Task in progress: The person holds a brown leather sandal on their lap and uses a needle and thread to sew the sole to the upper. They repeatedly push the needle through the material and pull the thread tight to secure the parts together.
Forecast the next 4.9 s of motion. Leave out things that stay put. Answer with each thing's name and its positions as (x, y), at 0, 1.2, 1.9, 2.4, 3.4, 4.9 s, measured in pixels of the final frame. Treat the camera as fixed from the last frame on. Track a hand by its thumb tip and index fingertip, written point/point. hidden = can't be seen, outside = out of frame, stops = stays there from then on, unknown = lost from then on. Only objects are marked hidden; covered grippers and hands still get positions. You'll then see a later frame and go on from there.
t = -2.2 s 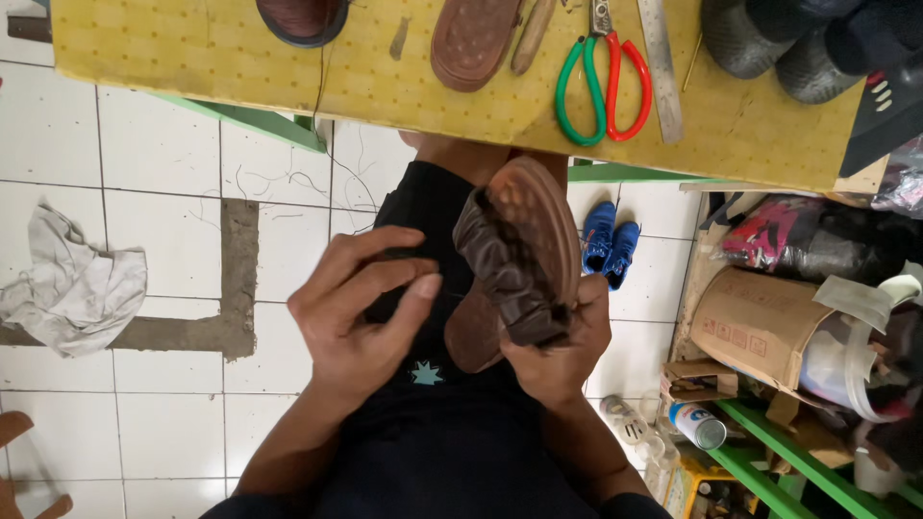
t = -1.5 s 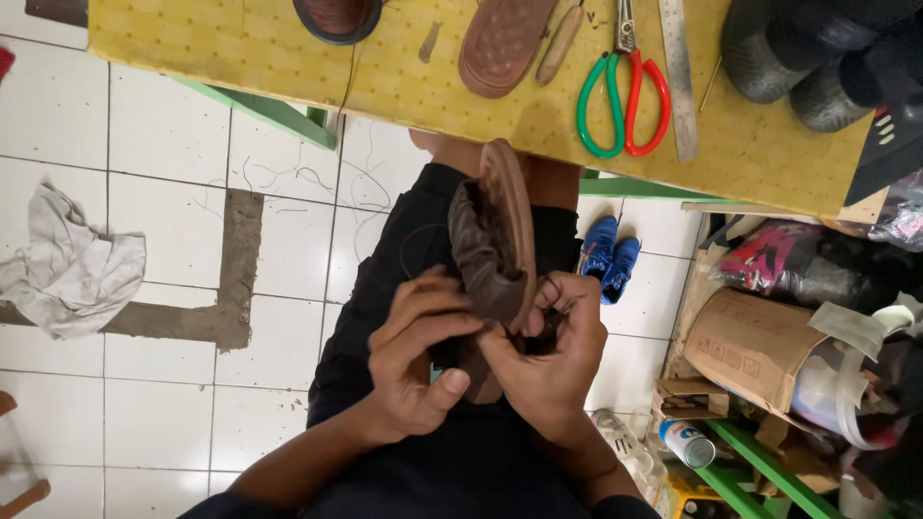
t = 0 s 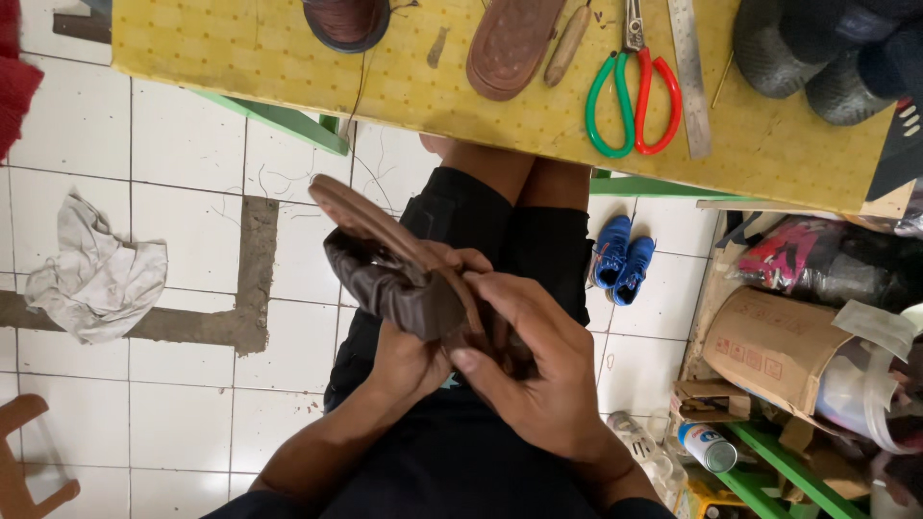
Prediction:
brown leather sandal with ruched strap: (415, 274) (386, 333) (426, 276) (455, 300) (474, 335) (521, 335)
sewing awl with dark handle: hidden (482, 377) (489, 337) (524, 341) (490, 355) hidden
left hand: (452, 299)/(454, 263) (397, 372)/(429, 298) (427, 273)/(457, 243) (446, 318)/(499, 259) (491, 302)/(537, 351) (523, 399)/(534, 323)
right hand: (460, 348)/(475, 282) (489, 400)/(496, 373) (501, 373)/(503, 342) (539, 360)/(523, 321) (528, 373)/(502, 346) (577, 412)/(581, 372)

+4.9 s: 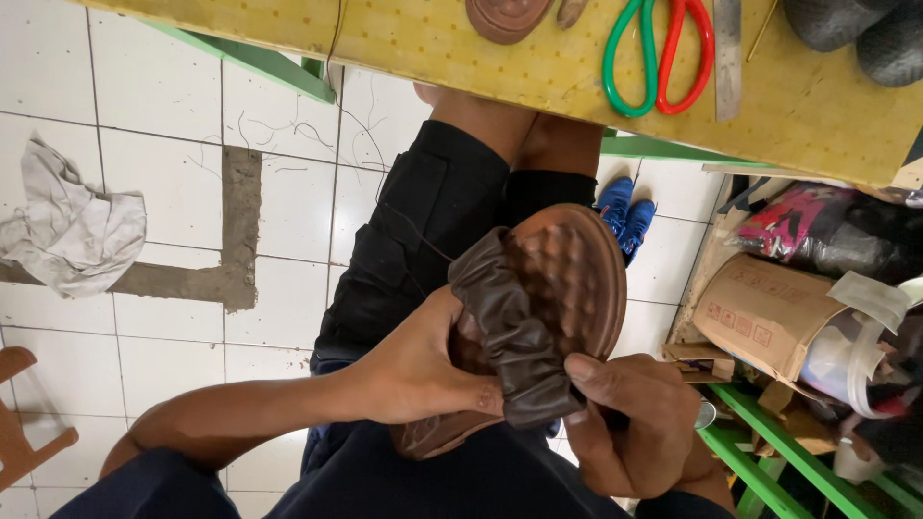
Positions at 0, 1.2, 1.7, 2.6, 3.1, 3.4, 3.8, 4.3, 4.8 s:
brown leather sandal with ruched strap: (522, 324) (536, 304) (513, 290) (445, 266) (453, 263) stops
left hand: (523, 400)/(537, 311) (541, 353)/(537, 251) (508, 306)/(527, 231) (426, 273)/(436, 242) (446, 253)/(447, 257) (439, 245)/(425, 201) (421, 281)/(424, 284) (453, 243)/(463, 238) (454, 251)/(462, 246)
right hand: (579, 407)/(586, 366) (592, 259)/(582, 241) (581, 247)/(575, 252) (481, 263)/(474, 273) (488, 248)/(482, 264) (489, 251)/(485, 264) (498, 255)/(492, 265) stops

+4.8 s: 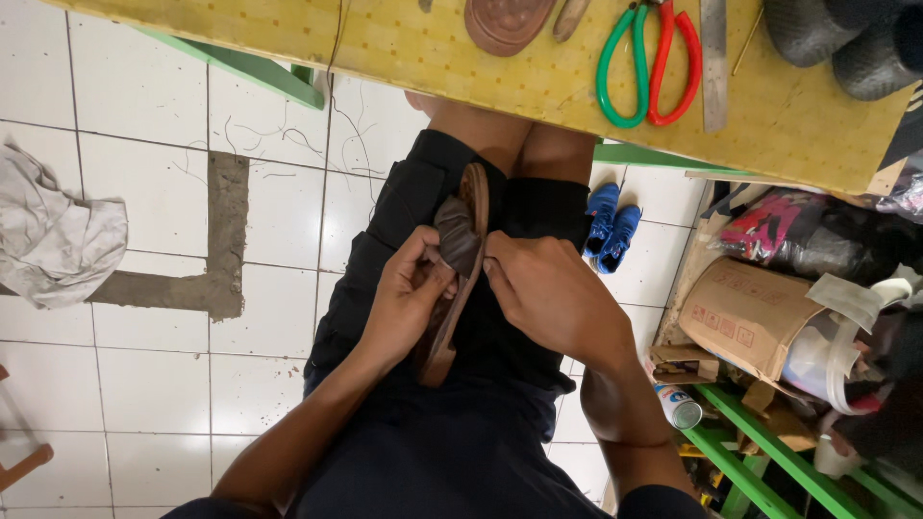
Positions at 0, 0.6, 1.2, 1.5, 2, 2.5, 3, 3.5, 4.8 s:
sewing awl with dark handle: hidden hidden (513, 267) (514, 268) (526, 297) (508, 296) (523, 305) (519, 291) (534, 273)
left hand: (452, 258)/(461, 253) (445, 268)/(428, 262) (493, 262)/(449, 233) (457, 263)/(422, 249) (441, 261)/(457, 263) (462, 266)/(446, 268) (467, 264)/(438, 284) (461, 278)/(444, 267) (424, 280)/(445, 264)
right hand: (499, 260)/(490, 273) (493, 260)/(493, 278) (531, 266)/(522, 276) (549, 274)/(531, 283) (530, 257)/(519, 278) (498, 247)/(492, 266) (512, 271)/(500, 284) (492, 264)/(484, 248) (505, 252)/(499, 243)

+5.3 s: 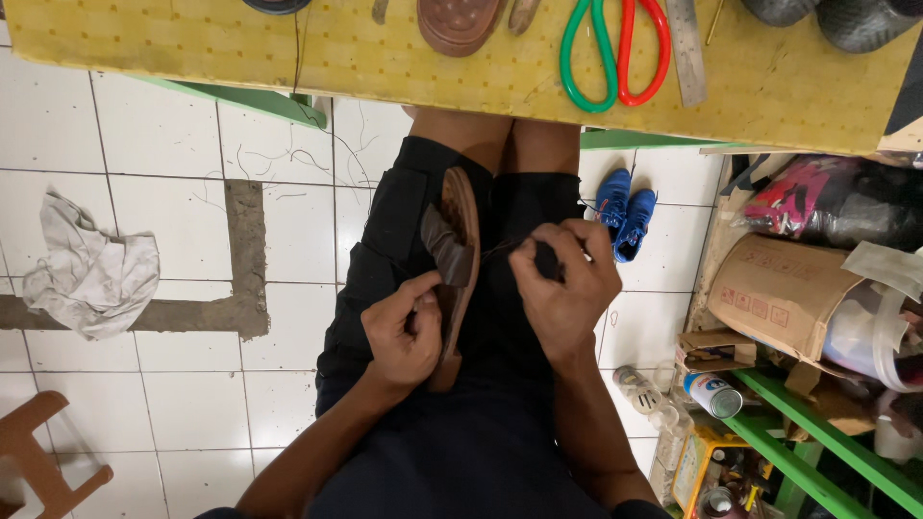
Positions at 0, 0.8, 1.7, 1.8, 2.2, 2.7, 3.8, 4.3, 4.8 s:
brown leather sandal with ruched strap: (454, 274) (428, 265) (407, 264) (408, 267) (405, 268) (427, 270) (439, 287) (450, 241) (449, 244)
sewing awl with dark handle: (539, 259) hidden hidden hidden hidden (461, 285) hidden hidden hidden
thin dark sewing thread: (495, 252) (359, 250) hidden hidden hidden hidden hidden hidden hidden
left hand: (424, 293)/(439, 277) (322, 254)/(340, 260) (393, 280)/(386, 278) (388, 274)/(386, 276) (384, 275)/(385, 274) (413, 284)/(418, 287) (438, 249)/(431, 251) (441, 250)/(436, 236) (425, 259)/(418, 231)
right hand: (534, 235)/(533, 236) (422, 278)/(458, 279) (385, 282)/(410, 277) (384, 280)/(406, 281) (380, 281)/(406, 280) (410, 289)/(451, 252) (461, 283)/(481, 233) (456, 275)/(511, 229) (448, 254)/(491, 228)

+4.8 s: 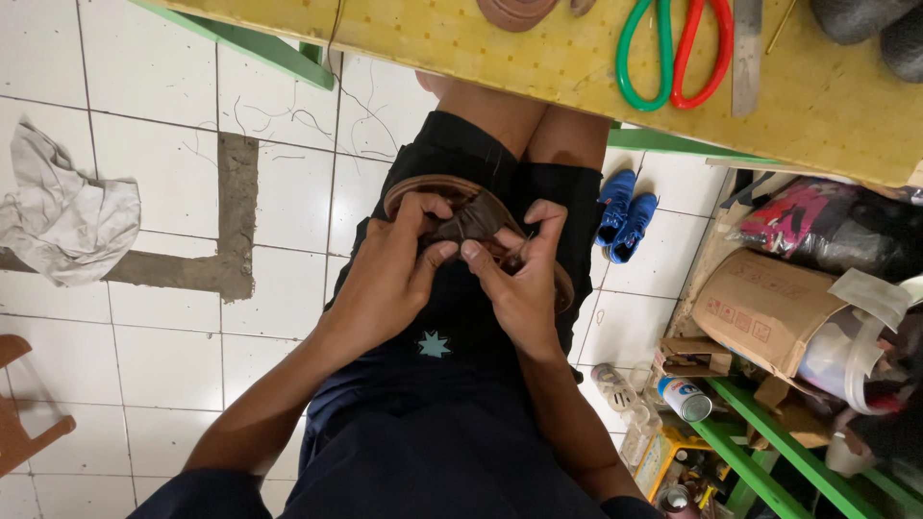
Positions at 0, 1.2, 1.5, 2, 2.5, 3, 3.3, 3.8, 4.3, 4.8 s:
brown leather sandal with ruched strap: (476, 231) (486, 241) (484, 245) (487, 245) (489, 249) (493, 254) (497, 256) (490, 258) (507, 246) (493, 265)
left hand: (453, 244)/(448, 213) (468, 260)/(465, 222) (466, 259)/(463, 250) (464, 256)/(460, 248) (470, 263)/(464, 246) (479, 276)/(471, 260) (478, 266)/(474, 262) (457, 253)/(456, 255) (462, 268)/(456, 263) (472, 318)/(454, 314)
right hand: (471, 241)/(519, 218) (479, 245)/(514, 208) (487, 241)/(528, 227) (473, 258)/(511, 238) (495, 243)/(531, 224) (486, 258)/(519, 235) (488, 265)/(524, 263) (462, 280)/(495, 247) (458, 280)/(461, 285) (490, 328)/(478, 317)

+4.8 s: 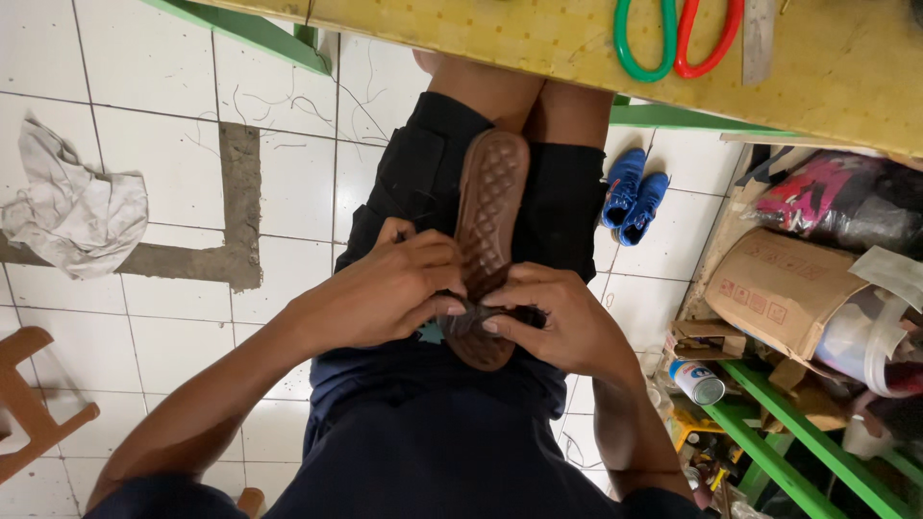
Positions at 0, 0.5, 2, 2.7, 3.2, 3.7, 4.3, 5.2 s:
left hand: (466, 307)/(447, 303) (459, 299)/(432, 292) (471, 302)/(454, 303) (469, 301)/(449, 301) (473, 308)/(451, 310) (477, 301)/(443, 301) (480, 288)/(484, 273) (483, 289)/(455, 288)
right hand: (484, 317)/(471, 306) (481, 310)/(483, 310) (474, 306)/(475, 309) (483, 297)/(479, 295) (482, 305)/(482, 305) (484, 310)/(485, 307) (479, 300)/(482, 311) (468, 318)/(462, 309)

